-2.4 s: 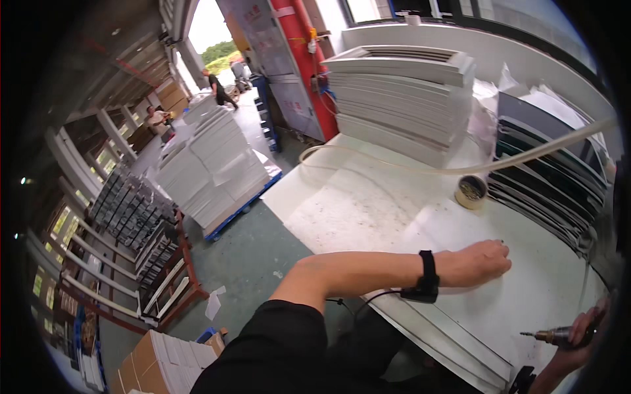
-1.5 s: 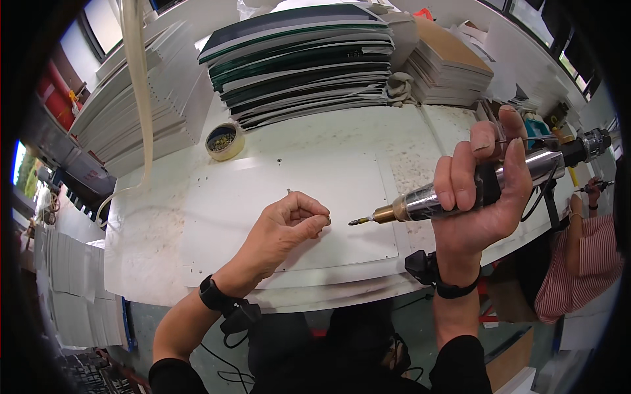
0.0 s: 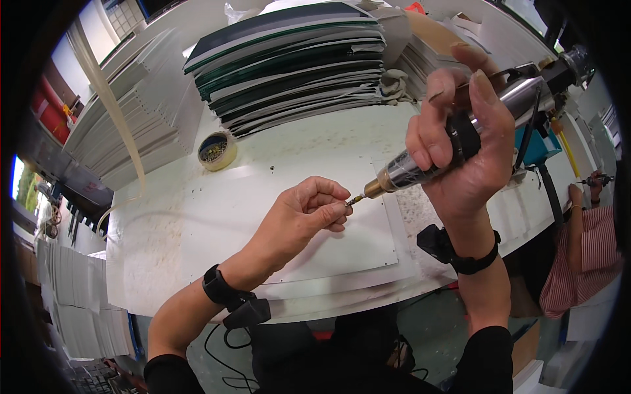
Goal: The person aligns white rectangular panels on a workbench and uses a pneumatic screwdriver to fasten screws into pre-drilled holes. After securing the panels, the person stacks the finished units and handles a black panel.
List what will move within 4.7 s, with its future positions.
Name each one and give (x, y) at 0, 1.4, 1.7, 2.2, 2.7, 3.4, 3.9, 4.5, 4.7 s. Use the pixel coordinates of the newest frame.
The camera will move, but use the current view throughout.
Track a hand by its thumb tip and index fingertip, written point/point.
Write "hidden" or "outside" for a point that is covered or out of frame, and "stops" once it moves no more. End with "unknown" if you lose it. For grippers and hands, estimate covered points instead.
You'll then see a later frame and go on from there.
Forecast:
pneumatic screwdriver: (471, 131) (411, 71) (402, 72) (387, 68) (364, 58) (359, 56) (360, 58) (381, 62) (426, 63)
small metal screw: (348, 204) (361, 160) (361, 158) (361, 158) hidden hidden hidden (362, 159) (359, 159)
left hand: (343, 204)/(345, 197) (353, 163)/(359, 159) (350, 182)/(354, 165) (351, 199)/(369, 173) (353, 200)/(369, 173) (360, 204)/(363, 174) (364, 213)/(367, 173) (368, 212)/(372, 171) (333, 193)/(338, 164)
right hand: (490, 83)/(447, 45) (377, 60)/(367, 50) (361, 68)/(352, 58) (350, 74)/(340, 64) (335, 83)/(342, 66) (336, 82)/(335, 67) (328, 81)/(343, 85) (345, 74)/(339, 75) (393, 41)/(373, 28)

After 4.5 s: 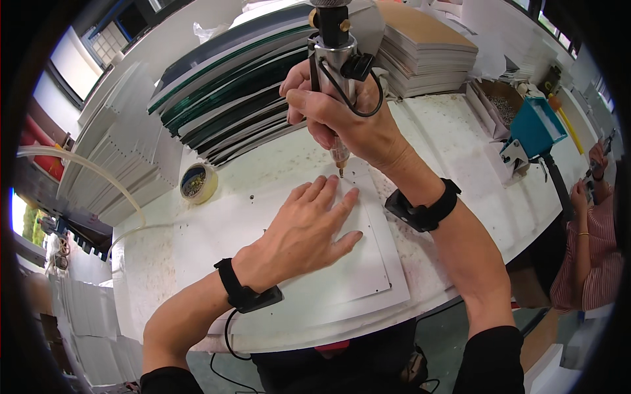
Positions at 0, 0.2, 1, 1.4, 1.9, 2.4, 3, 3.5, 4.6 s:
pneumatic screwdriver: (335, 71) (386, 65) (481, 197) (459, 284) (435, 280) (450, 282) (469, 265) (448, 256) (491, 274)
small metal screw: hidden hidden hidden (313, 277) (322, 277) (357, 281) (376, 289) hidden (388, 288)
left hand: (354, 234)/(354, 189) (312, 222)/(313, 190) (269, 231)/(267, 227) (300, 284)/(305, 273) (303, 287)/(307, 276) (345, 295)/(346, 279) (365, 297)/(372, 277) (363, 315)/(370, 279) (271, 247)/(264, 242)
right hand: (293, 96)/(290, 95) (331, 46)/(312, 32) (457, 159)/(418, 100) (506, 242)/(467, 152) (484, 232)/(430, 150) (443, 254)/(392, 169) (376, 279)/(369, 227) (352, 295)/(377, 268) (527, 220)/(471, 172)

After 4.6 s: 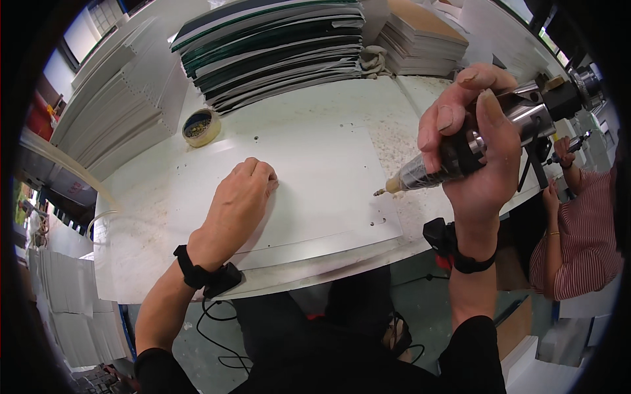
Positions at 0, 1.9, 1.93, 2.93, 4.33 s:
pneumatic screwdriver: (483, 141) (482, 138) (482, 138) (438, 113) (287, 128)
white framed panel: (281, 195) (281, 195) (281, 195) (281, 195) (224, 229)
small metal screw: hidden (371, 212) (370, 212) hidden (248, 286)
left hand: (273, 183)/(267, 177) (368, 216)/(373, 205) (368, 216)/(373, 205) (366, 241)/(372, 204) (224, 329)/(224, 316)
right hand: (496, 97)/(458, 72) (436, 111)/(422, 108) (436, 112)/(422, 107) (402, 127)/(405, 139) (305, 140)/(294, 113)

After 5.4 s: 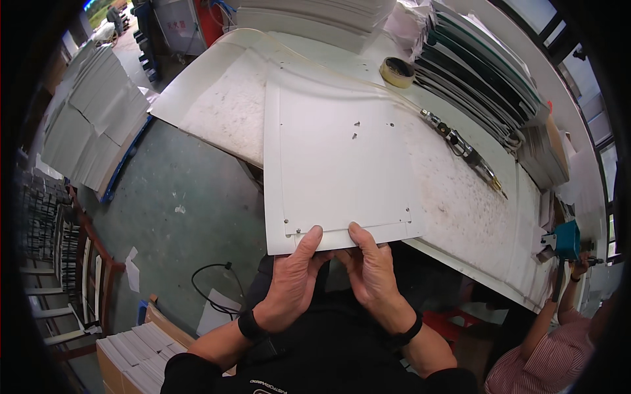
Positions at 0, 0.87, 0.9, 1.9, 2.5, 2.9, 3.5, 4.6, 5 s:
pneumatic screwdriver: (463, 150) (463, 150) (463, 150) (463, 150) (463, 150) (463, 150) (463, 150) (536, 145) (524, 158)
white framed panel: (340, 158) (341, 159) (340, 159) (328, 163) (339, 165) (342, 166) (338, 168) (369, 139) (367, 139)
left hand: (314, 230)/(314, 214) (290, 224)/(298, 215) (291, 224)/(298, 215) (277, 229)/(277, 213) (287, 232)/(302, 227) (301, 232)/(306, 225) (291, 277)/(278, 237) (393, 233)/(408, 198) (408, 210)/(418, 197)
right hand: (356, 225)/(350, 217) (323, 225)/(324, 214) (321, 226)/(324, 214) (370, 224)/(357, 222) (323, 231)/(320, 222) (324, 230)/(325, 220) (480, 179)/(485, 151) (527, 122)/(519, 119) (525, 133)/(516, 131)

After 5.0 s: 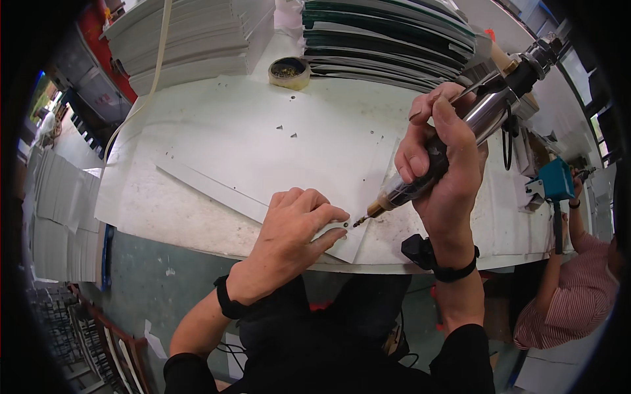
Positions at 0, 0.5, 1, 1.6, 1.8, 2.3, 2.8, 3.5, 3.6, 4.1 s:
pneumatic screwdriver: (456, 143) (453, 144) (446, 151) (428, 149) (421, 156) (486, 131) (504, 126) (492, 130) (491, 130) (485, 117)
small metal screw: (294, 135) (294, 135) (294, 135) (294, 135) (294, 135) (294, 135) (332, 158) (368, 183) (368, 183) (382, 169)
left hand: (338, 235)/(344, 218) (336, 229)/(341, 222) (337, 226)/(341, 221) (335, 225)/(336, 215) (336, 224)/(334, 213) (266, 143)/(266, 131) (299, 147)/(295, 141) (355, 192)/(351, 182) (357, 192)/(351, 181) (356, 189)/(358, 177)
right hand: (447, 102)/(434, 102) (426, 117)/(418, 116) (409, 130)/(404, 131) (342, 175)/(367, 156) (332, 180)/(349, 153) (475, 102)/(457, 83) (497, 93)/(484, 77) (502, 98)/(490, 97) (504, 99)/(490, 97) (476, 88)/(463, 89)

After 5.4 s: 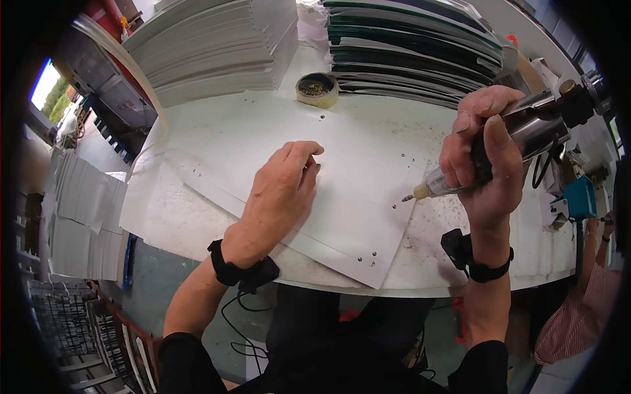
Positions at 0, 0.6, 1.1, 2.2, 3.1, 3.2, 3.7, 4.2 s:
pneumatic screwdriver: (501, 146) (519, 153) (526, 155) (499, 100) (468, 92) (461, 88) (499, 114) (514, 126)
white framed panel: (315, 187) (315, 187) (315, 187) (315, 187) (315, 187) (315, 187) (310, 188) (351, 186)
small metal screw: hidden hidden (405, 195) (418, 162) (420, 154) (418, 154) (403, 166) hidden
left hand: (316, 170)/(320, 154) (309, 155)/(311, 149) (402, 193)/(396, 193) (399, 171)/(400, 168) (390, 166)/(399, 151) (389, 166)/(399, 148) (235, 229)/(227, 162) (260, 234)/(243, 197)
right hand: (490, 125)/(472, 105) (533, 123)/(515, 120) (551, 127)/(537, 123) (472, 73)/(465, 82) (433, 81)/(437, 89) (422, 82)/(428, 96) (505, 85)/(489, 77) (520, 99)/(506, 88)

